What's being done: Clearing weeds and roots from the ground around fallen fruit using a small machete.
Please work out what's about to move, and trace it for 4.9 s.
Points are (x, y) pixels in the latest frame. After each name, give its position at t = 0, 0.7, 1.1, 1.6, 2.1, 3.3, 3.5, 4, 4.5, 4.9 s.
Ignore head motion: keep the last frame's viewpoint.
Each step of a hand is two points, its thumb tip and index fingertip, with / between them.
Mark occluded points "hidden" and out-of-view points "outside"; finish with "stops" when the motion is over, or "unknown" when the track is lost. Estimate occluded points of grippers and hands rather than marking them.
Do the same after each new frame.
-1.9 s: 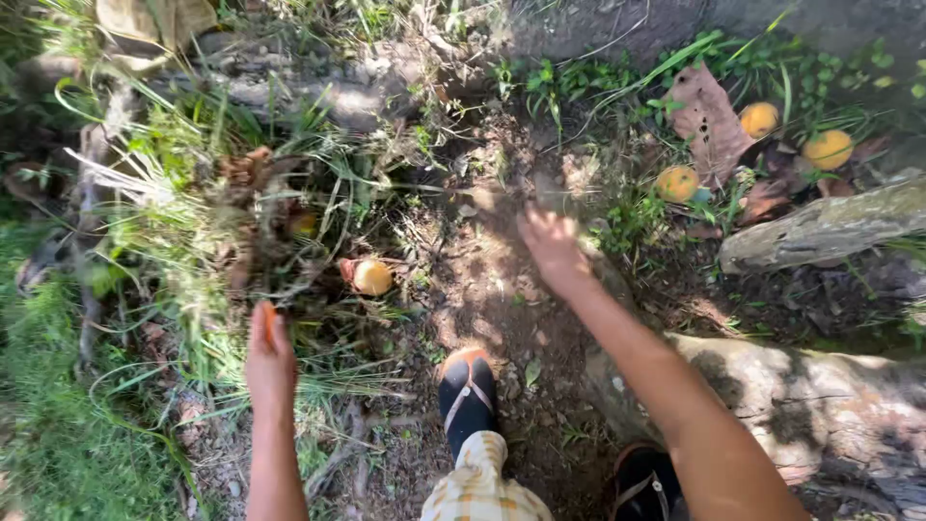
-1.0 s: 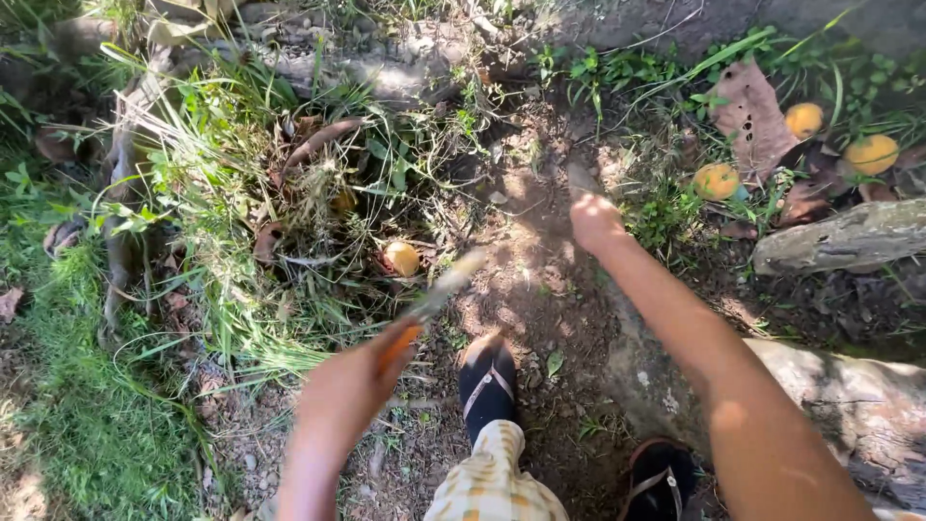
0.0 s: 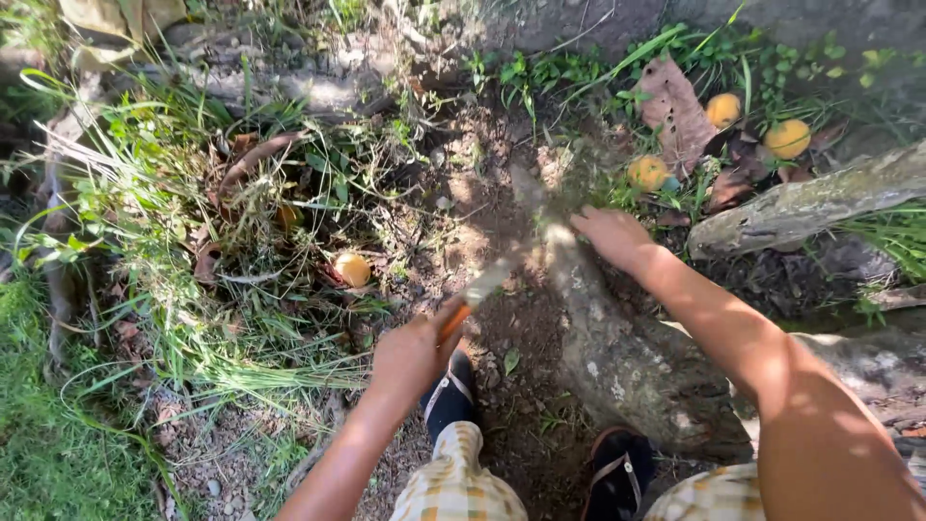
small machete with orange handle: (475, 294) (616, 273) (613, 284) (601, 273) (624, 234) (590, 242) (592, 226) (569, 209) (583, 240) (587, 255)
left hand: (460, 331)/(458, 294) (596, 294)/(585, 282) (587, 316)/(593, 286) (606, 311)/(595, 286) (617, 263)/(612, 242) (585, 244)/(579, 265) (580, 244)/(572, 261) (569, 209)/(547, 220) (577, 259)/(561, 269) (570, 256)/(574, 287)
right hand: (595, 234)/(582, 217) (740, 163)/(733, 153) (710, 181)/(706, 182) (683, 206)/(678, 201) (642, 199)/(615, 181) (628, 188)/(627, 189) (634, 192)/(626, 189) (678, 166)/(683, 168) (670, 171)/(690, 139) (638, 214)/(618, 201)

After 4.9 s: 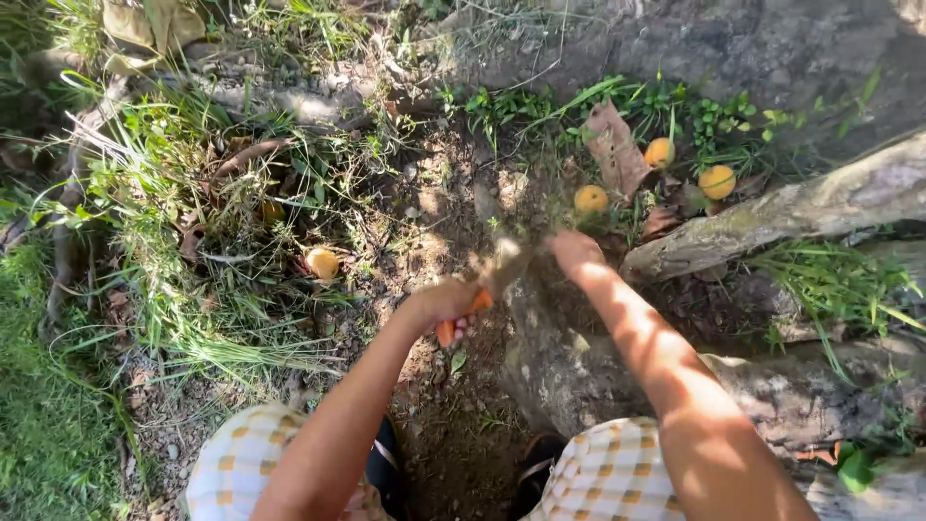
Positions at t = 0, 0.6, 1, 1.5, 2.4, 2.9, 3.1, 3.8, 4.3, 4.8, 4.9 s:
small machete with orange handle: (495, 285) (519, 305) (517, 297) (514, 290) (512, 280) (520, 271) (516, 258) (514, 273) (522, 263) (506, 256) (497, 244)
handful of green weeds: hidden hidden hidden hidden hidden hidden hidden (561, 223) (577, 215) (639, 187) (619, 209)
left hand: (480, 285)/(480, 313) (506, 301)/(517, 324) (512, 300)/(523, 319) (505, 299)/(502, 321) (500, 278)/(500, 306) (505, 292)/(492, 287) (487, 306)/(492, 269) (492, 304)/(511, 274) (512, 280)/(516, 267) (471, 293)/(497, 263) (473, 266)/(493, 241)
right hand: (567, 255)/(552, 241) (560, 233)/(568, 218) (564, 236)/(569, 217) (570, 229)/(576, 218) (558, 234)/(562, 233) (556, 232)/(565, 231) (554, 237)/(563, 230) (556, 237)/(563, 233) (570, 214)/(568, 217) (643, 169)/(648, 180) (629, 172)/(629, 181)

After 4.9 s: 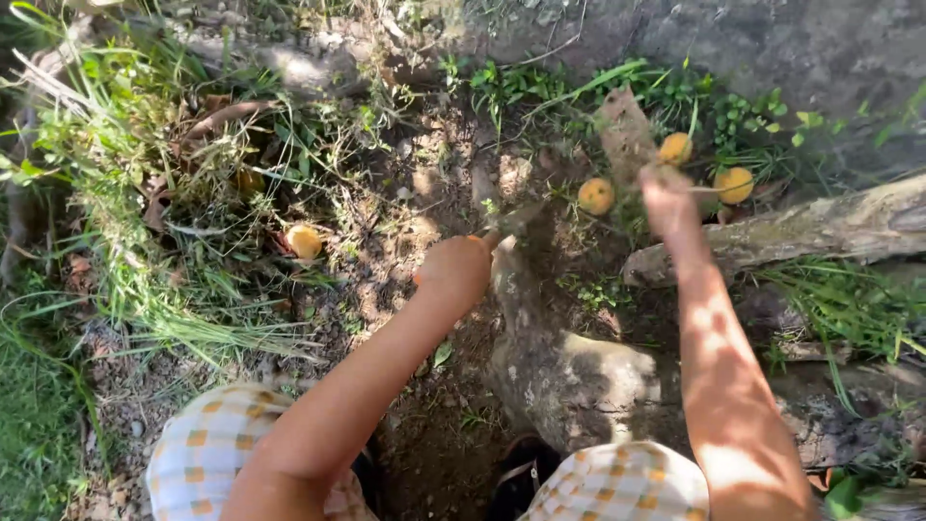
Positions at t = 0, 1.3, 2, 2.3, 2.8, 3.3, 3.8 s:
small machete with orange handle: (501, 232) (535, 227) (518, 217) (494, 227) (468, 202) (465, 114) (508, 183)
handful of green weeds: (637, 203) (639, 209) (679, 229) (755, 221) (772, 161) (670, 149) (598, 158)
left hand: (472, 254)/(496, 228) (512, 236)/(507, 234) (504, 223)/(498, 222) (475, 234)/(477, 225) (448, 208)/(448, 198) (454, 122)/(464, 112) (491, 192)/(496, 190)
right hand: (652, 162)/(651, 172) (630, 218)/(633, 211) (682, 225)/(688, 202) (745, 252)/(767, 224) (805, 214)/(784, 156) (661, 167)/(672, 144) (605, 172)/(611, 154)

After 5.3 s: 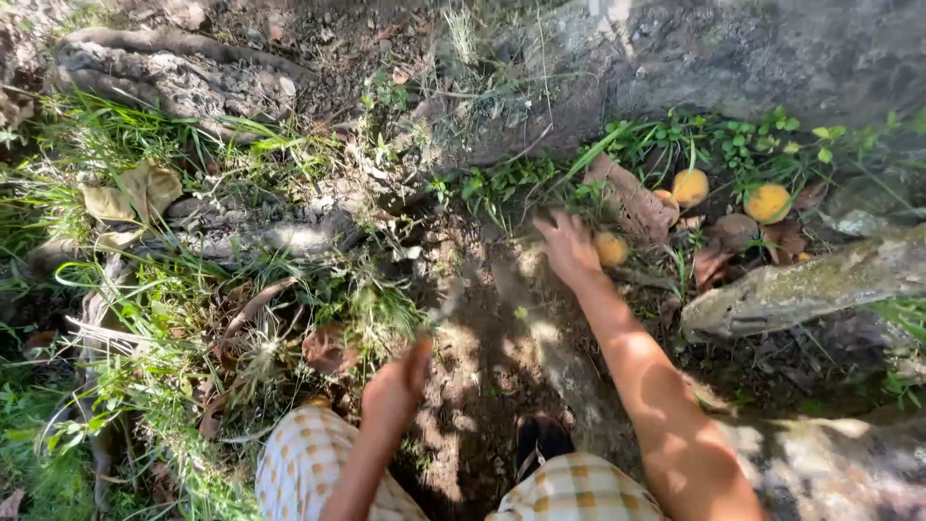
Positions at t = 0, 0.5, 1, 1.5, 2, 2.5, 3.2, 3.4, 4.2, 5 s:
small machete with orange handle: (435, 318) (523, 287) (476, 296) (514, 301) (515, 264) (488, 270) (480, 257) (438, 245) (490, 348) (532, 349)
round yellow-orange fruit: (611, 249) (603, 247) (595, 246) (415, 180) (439, 297) (463, 414) stops
large dry brown leaf with holes: (629, 200) (629, 200) (629, 200) (629, 200) (609, 182) (428, 365) stops
half-rotten orange-brown fruit: (664, 201) (664, 201) (664, 201) (664, 201) (608, 230) (543, 264) (506, 229) (421, 269) stops
left hand: (420, 358)/(416, 360) (512, 321)/(511, 303) (467, 331)/(468, 312) (508, 326)/(508, 306) (507, 297)/(508, 272) (477, 304)/(480, 280) (470, 294)/(468, 273) (431, 288)/(420, 269) (471, 382)/(477, 349) (513, 380)/(520, 354)
right hand: (542, 238)/(536, 206) (582, 224)/(576, 220) (581, 269)/(581, 261) (492, 236)/(483, 205) (625, 225)/(624, 200) (515, 298)/(514, 281) (672, 256)/(672, 252) (618, 248)/(616, 241) (581, 259)/(565, 266) (644, 337)/(652, 261)

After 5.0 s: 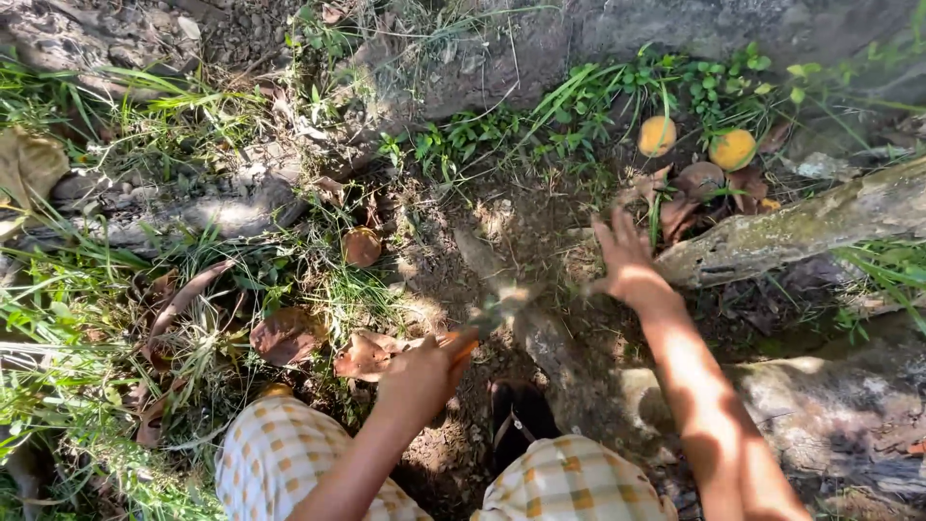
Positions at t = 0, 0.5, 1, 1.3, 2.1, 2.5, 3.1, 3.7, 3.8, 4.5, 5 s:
small machete with orange handle: (488, 320) (503, 321) (527, 251) (480, 256) (486, 252) (495, 240) (543, 209) (478, 230) (464, 245) (467, 247) (454, 259)
short flat wooden stick: (586, 233) (586, 233) (592, 233) (592, 204) (531, 275) stops
handful of green weeds: hidden hidden hidden hidden (550, 153) (563, 167) (606, 206) (572, 165) (540, 151) (587, 196) (514, 152)
left hand: (470, 355)/(476, 326) (491, 356)/(493, 324) (516, 274)/(516, 262) (463, 294)/(463, 269) (477, 290)/(476, 261) (489, 264)/(488, 246) (527, 245)/(535, 212) (465, 276)/(470, 260) (450, 298)/(451, 272) (455, 293)/(455, 271) (450, 306)/(453, 275)
right hand: (598, 295)/(602, 217) (676, 208)/(669, 208) (574, 261)/(568, 256) (581, 199)/(618, 173) (571, 193)/(544, 151) (580, 172)/(581, 176) (617, 190)/(632, 199) (583, 179)/(584, 159) (538, 184)/(557, 142) (590, 170)/(589, 168) (520, 147)/(518, 135)

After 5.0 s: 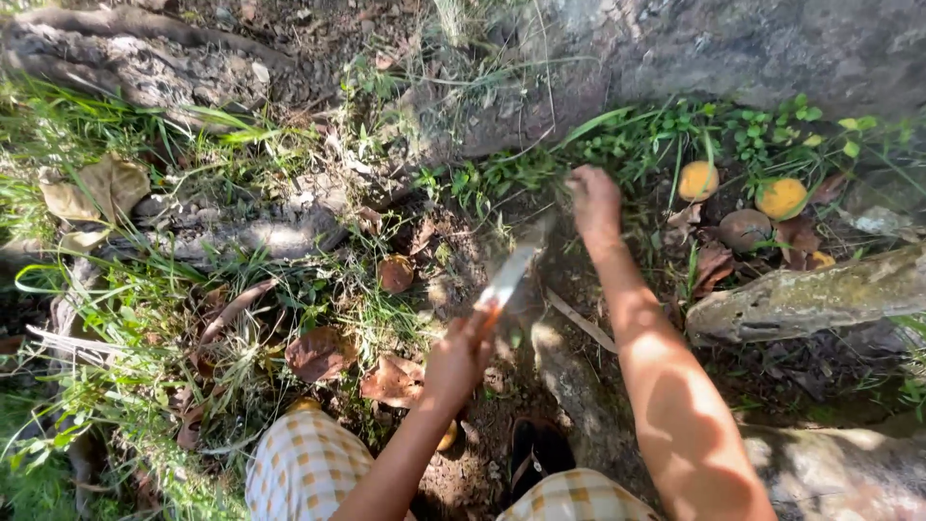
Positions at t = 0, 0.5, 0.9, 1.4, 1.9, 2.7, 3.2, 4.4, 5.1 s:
small machete with orange handle: (501, 288) (496, 274) (488, 266) (506, 275) (385, 244) (355, 229) (282, 235) (361, 287) (319, 281)
left hand: (493, 334)/(498, 304) (488, 322)/(479, 293) (479, 288)/(476, 265) (500, 302)/(494, 289) (374, 283)/(363, 262) (360, 262)/(360, 272) (297, 297)/(293, 291) (341, 323)/(352, 309) (301, 333)/(298, 300)
right hand: (573, 184)/(572, 172) (523, 197)/(561, 169) (542, 173)/(542, 179) (559, 204)/(541, 190) (584, 240)/(579, 225) (496, 181)/(523, 157) (508, 180)/(514, 170) (490, 206)/(478, 193) (422, 200)/(459, 177)

